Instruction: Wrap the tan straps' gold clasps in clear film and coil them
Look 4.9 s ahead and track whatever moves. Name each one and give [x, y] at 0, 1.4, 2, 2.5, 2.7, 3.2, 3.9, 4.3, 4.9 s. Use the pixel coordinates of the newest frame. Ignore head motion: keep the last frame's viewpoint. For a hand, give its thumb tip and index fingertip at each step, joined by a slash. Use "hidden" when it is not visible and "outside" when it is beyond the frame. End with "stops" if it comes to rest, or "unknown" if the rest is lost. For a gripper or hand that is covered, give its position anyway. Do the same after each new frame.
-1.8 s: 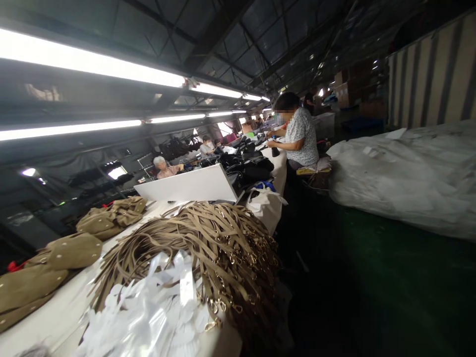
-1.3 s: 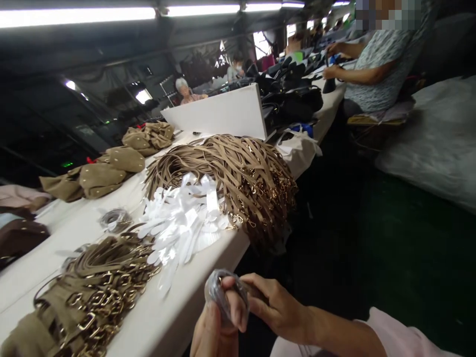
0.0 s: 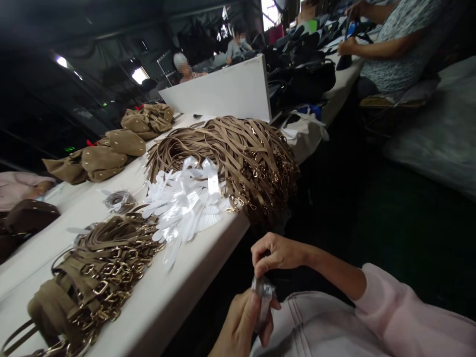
film-wrapped tan strap with gold clasps: [263, 296] [261, 275] [254, 282] [227, 279] [222, 266] [235, 269] [250, 290] [254, 285] [243, 298]
left hand: [257, 295]/[280, 310] [267, 289]/[271, 279] [262, 295]/[271, 294] [214, 274]/[231, 262] [220, 266]/[227, 252] [242, 270]/[243, 261] [252, 284]/[258, 286] [256, 282]/[259, 278] [236, 291]/[251, 286]
right hand: [253, 277]/[259, 276] [257, 239]/[256, 249] [265, 237]/[247, 250] [246, 280]/[244, 289] [244, 290]/[248, 298] [250, 287]/[250, 280] [262, 316]/[263, 312] [262, 310]/[267, 305] [262, 282]/[255, 268]

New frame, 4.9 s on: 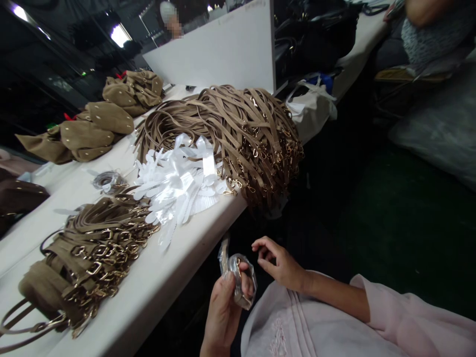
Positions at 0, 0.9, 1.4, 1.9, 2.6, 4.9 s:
film-wrapped tan strap with gold clasps: [239, 278] [217, 263] [226, 262] [244, 271] [254, 284] hidden
left hand: [232, 271]/[247, 266] [225, 264]/[225, 252] [233, 260]/[235, 253] [251, 266]/[256, 273] [261, 291]/[270, 293] unknown
right hand: [258, 261]/[251, 248] [242, 278]/[237, 266] [256, 304]/[244, 285] [259, 299]/[258, 303] [259, 292]/[269, 300] [171, 206]/[176, 204]

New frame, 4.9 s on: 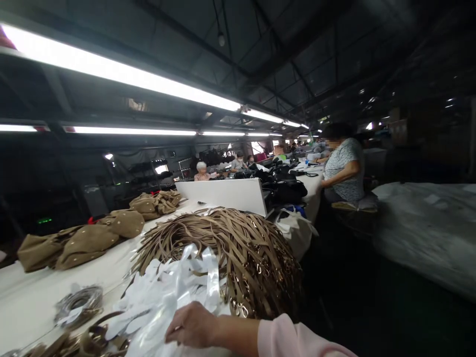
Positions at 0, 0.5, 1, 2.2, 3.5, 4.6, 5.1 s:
right hand: [159, 347]/[167, 345] [202, 337]/[194, 335] outside unknown

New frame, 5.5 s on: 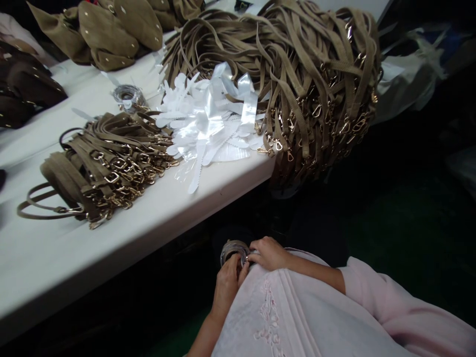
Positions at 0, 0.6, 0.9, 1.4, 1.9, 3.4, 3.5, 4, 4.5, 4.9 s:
film-wrapped tan strap with gold clasps: [234, 254] [230, 250] [232, 249] [226, 247] [226, 246] [226, 244] stops
white serrated plastic tie strip: [251, 253] [243, 267] [240, 263] [234, 251] [237, 244] [235, 249] [235, 249] stops
left hand: [245, 262]/[245, 260] [236, 254]/[240, 257] [236, 256]/[240, 257] [234, 254]/[237, 251] [236, 248]/[240, 250] [239, 247]/[240, 254] [239, 247]/[240, 254] [237, 245]/[240, 251] [238, 244]/[236, 251] [238, 245]/[236, 248]
right hand: [248, 256]/[252, 256] [258, 270]/[241, 262] [241, 259]/[239, 263] [233, 245]/[237, 248] [237, 243]/[240, 245] [237, 253]/[233, 248] [236, 253]/[233, 248] [237, 252]/[234, 248] [236, 251]/[236, 250] [239, 251]/[234, 241]

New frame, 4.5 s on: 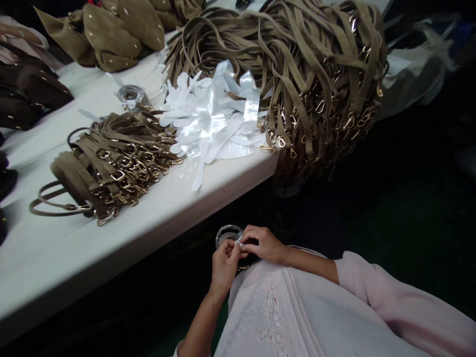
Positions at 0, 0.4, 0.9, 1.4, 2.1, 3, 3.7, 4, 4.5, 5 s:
film-wrapped tan strap with gold clasps: [230, 241] [229, 239] [227, 235] [228, 244] [232, 249] [234, 223] [222, 200] [228, 261] [227, 244] [209, 245]
white serrated plastic tie strip: [239, 243] [239, 242] [238, 240] [238, 241] [246, 229] hidden [270, 241] [283, 292] [277, 269] [260, 274]
left hand: [241, 241]/[239, 248] [242, 242]/[239, 245] [234, 241]/[231, 238] [225, 241]/[217, 222] [220, 243]/[222, 232] [219, 223]/[221, 211] [210, 202]/[203, 188] [222, 252]/[214, 238] [207, 255]/[217, 246] [200, 267]/[188, 247]
right hand: [240, 247]/[240, 247] [242, 248]/[237, 238] [239, 252]/[236, 238] [241, 245]/[235, 240] [241, 230]/[239, 231] [243, 227]/[243, 206] [222, 190]/[225, 186] [238, 265]/[235, 254] [232, 240]/[234, 237] [212, 238]/[219, 239]

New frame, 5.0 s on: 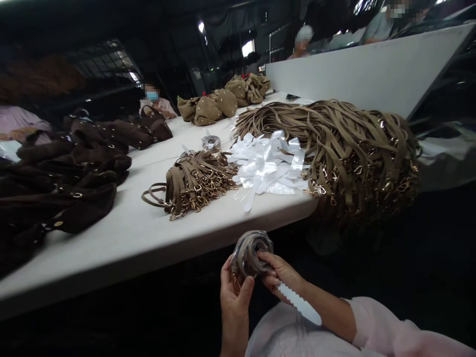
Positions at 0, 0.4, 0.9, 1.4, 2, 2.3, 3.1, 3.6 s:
film-wrapped tan strap with gold clasps: [252, 258] [254, 245] [247, 201] [249, 195] [251, 187] [244, 184] [237, 184] [229, 185]
white serrated plastic tie strip: [298, 302] [306, 306] [308, 232] [288, 212] [285, 210] [286, 210] [292, 206] [288, 202]
left hand: [246, 272]/[233, 255] [252, 246]/[230, 233] [245, 190]/[240, 184] [251, 190]/[253, 188] [247, 178]/[246, 180] [244, 177]/[241, 182] [238, 178]/[236, 182] [230, 179]/[230, 184]
right hand: [257, 251]/[259, 257] [263, 243]/[256, 245] [270, 197]/[266, 188] [257, 184]/[255, 189] [262, 178]/[261, 183] [270, 171]/[267, 176] [277, 168]/[273, 171] [273, 168]/[267, 169]

